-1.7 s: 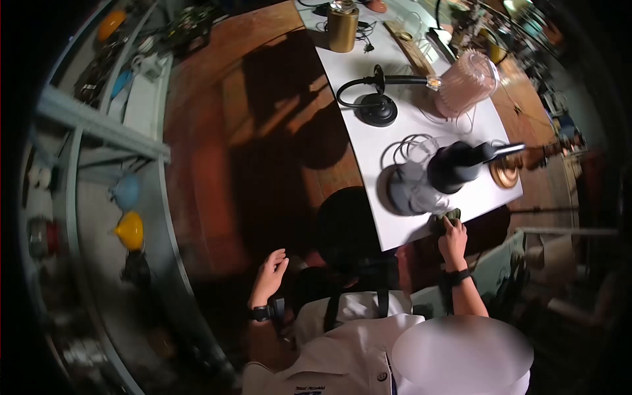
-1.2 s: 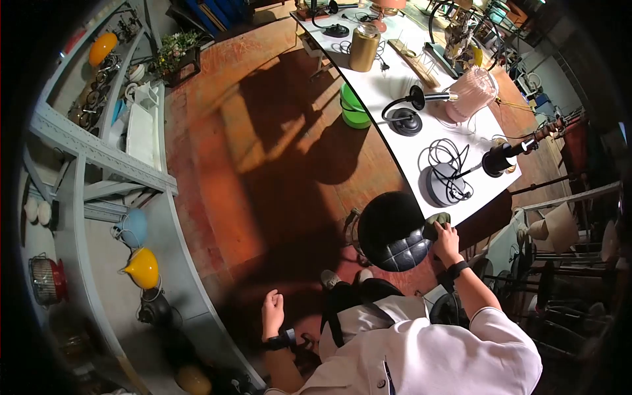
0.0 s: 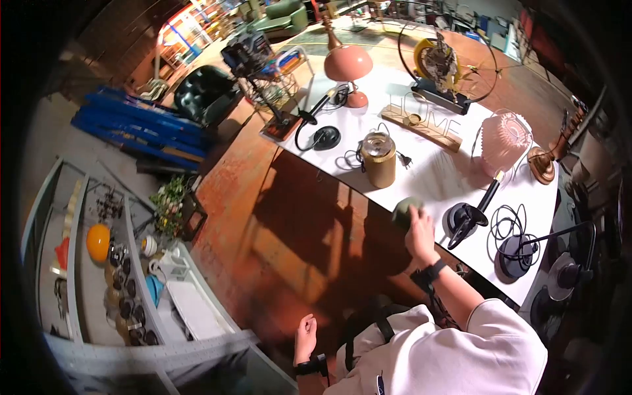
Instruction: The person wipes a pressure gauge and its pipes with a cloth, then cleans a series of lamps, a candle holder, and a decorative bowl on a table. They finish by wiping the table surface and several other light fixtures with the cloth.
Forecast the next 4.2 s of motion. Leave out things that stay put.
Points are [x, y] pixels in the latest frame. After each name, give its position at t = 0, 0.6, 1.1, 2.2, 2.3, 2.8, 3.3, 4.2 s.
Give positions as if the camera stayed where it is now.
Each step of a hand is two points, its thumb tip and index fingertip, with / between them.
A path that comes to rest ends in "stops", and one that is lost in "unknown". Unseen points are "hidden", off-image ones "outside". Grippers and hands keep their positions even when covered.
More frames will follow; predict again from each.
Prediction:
green cloth: [407, 212] [424, 206] [456, 172] [420, 149] [412, 139] [418, 143] [436, 173] [434, 204]
left hand: [314, 320]/[311, 316] [270, 240]/[272, 239] [277, 257]/[279, 257] [274, 236]/[277, 237] [274, 237]/[277, 237] [275, 245]/[278, 245] [277, 236]/[279, 236] [283, 240]/[285, 240]
right hand: [415, 231]/[413, 209] [419, 217]/[428, 202] [456, 176]/[462, 171] [427, 153]/[422, 142] [420, 147]/[413, 135] [426, 151]/[416, 142] [435, 184]/[435, 172] [430, 217]/[435, 199]

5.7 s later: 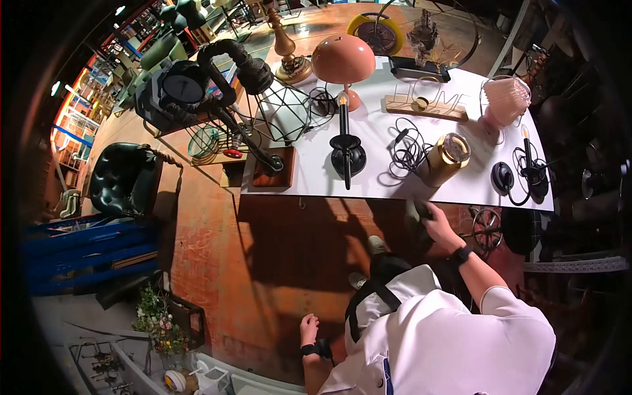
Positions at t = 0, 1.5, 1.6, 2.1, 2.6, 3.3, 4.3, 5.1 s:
green cloth: [418, 220] [380, 154] [380, 157] [377, 191] [429, 197] [298, 170] [311, 187] [368, 122]
left hand: [313, 315]/[312, 313] [270, 265]/[272, 262] [270, 264]/[272, 262] [268, 264]/[270, 262] [265, 285]/[268, 285] [263, 295]/[266, 296] [252, 288]/[256, 286] [267, 296]/[270, 293]
right hand: [425, 217]/[420, 198] [382, 166]/[383, 149] [382, 167]/[384, 153] [374, 212]/[376, 188] [430, 217]/[426, 198] [314, 181]/[306, 159] [316, 205]/[309, 185] [374, 131]/[366, 119]

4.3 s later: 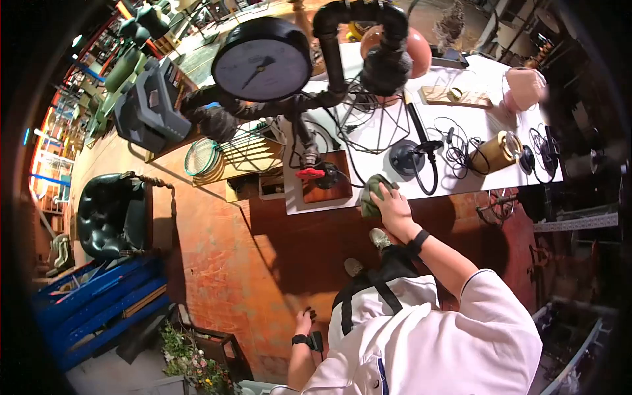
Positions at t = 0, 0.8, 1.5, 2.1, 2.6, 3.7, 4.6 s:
green cloth: [375, 195] [425, 118] [422, 129] [430, 171] [442, 195] [509, 166] [502, 160]
left hand: [308, 311]/[310, 307] [326, 315]/[327, 311] [331, 316]/[331, 313] [339, 266]/[339, 261] [428, 200]/[425, 193] [346, 294]/[347, 294] [418, 327]/[418, 330]
right hand: [384, 214]/[374, 192] [432, 128]/[422, 115] [424, 137]/[418, 126] [438, 179]/[437, 162] [449, 212]/[440, 193] [510, 175]/[504, 161] [502, 169]/[497, 156]

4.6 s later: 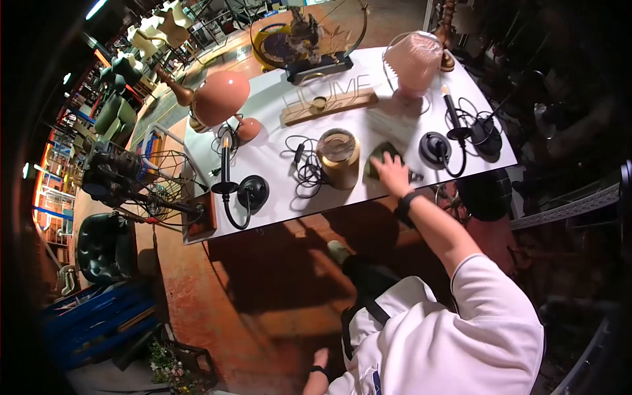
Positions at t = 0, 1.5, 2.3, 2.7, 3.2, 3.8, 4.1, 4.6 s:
green cloth: [382, 161] [486, 169] [517, 148] [516, 145] [497, 113] [461, 93] [475, 81] [453, 51]
left hand: [328, 348]/[330, 351] [460, 175]/[456, 172] [467, 207]/[463, 205] [510, 191]/[505, 189] [502, 168]/[490, 179] stops
right hand: [385, 172]/[373, 158] [490, 183]/[485, 166] [523, 155]/[517, 149] [522, 151]/[516, 144] [505, 118]/[496, 111] [467, 95]/[463, 98] [483, 82]/[477, 82] [461, 53]/[453, 52]

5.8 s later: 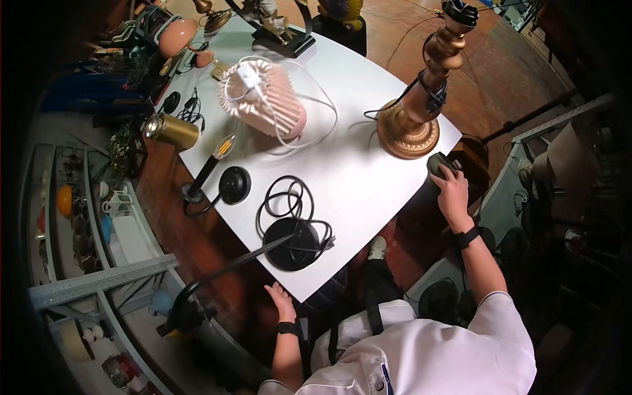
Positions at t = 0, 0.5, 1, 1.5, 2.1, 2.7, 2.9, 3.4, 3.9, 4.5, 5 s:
green cloth: [441, 167] [367, 229] [321, 289] [304, 284] [231, 213] [226, 235] [185, 222] [229, 119] [190, 172] [180, 161] [169, 117]
left hand: [263, 286]/[277, 279] [238, 319]/[255, 315] [242, 354]/[258, 351] [209, 328]/[223, 325] [161, 258]/[174, 260] [156, 236]/[168, 243] [154, 222]/[165, 228] [147, 202]/[156, 208] [148, 187]/[156, 195] [140, 136]/[146, 143] [136, 141]/[140, 147]
right hand: [445, 191]/[433, 176] [368, 246]/[360, 229] [320, 299]/[314, 284] [311, 295]/[309, 279] [238, 226]/[235, 206] [229, 252]/[230, 231] [192, 239]/[187, 218] [228, 121]/[234, 109] [189, 182]/[191, 165] [176, 168]/[182, 157] [168, 117]/[174, 107]

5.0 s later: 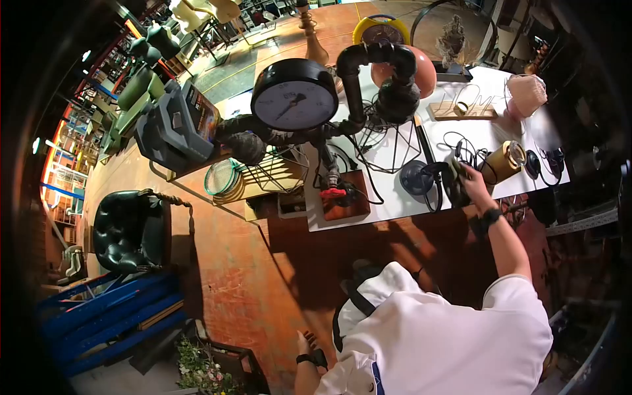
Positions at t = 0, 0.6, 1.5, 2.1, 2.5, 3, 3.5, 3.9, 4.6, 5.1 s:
green cloth: [455, 180] [452, 181] [446, 182] [421, 240] [382, 153] [382, 150] [378, 170] [383, 201] [380, 174] [378, 157]
left hand: [295, 329]/[308, 331] [302, 346]/[313, 347] [297, 310]/[302, 313] [298, 312]/[301, 313] [293, 313]/[297, 312] [303, 344]/[305, 344] [295, 318]/[297, 316] [301, 324]/[304, 325] [299, 337]/[301, 336] [306, 331]/[309, 330]
right hand: [459, 178]/[454, 163] [425, 136]/[419, 134] [456, 184]/[446, 171] [439, 251]/[419, 236] [386, 161]/[390, 146] [380, 154]/[383, 150] [378, 174]/[378, 170] [388, 216]/[387, 199] [396, 136]/[403, 134] [373, 169]/[374, 157]

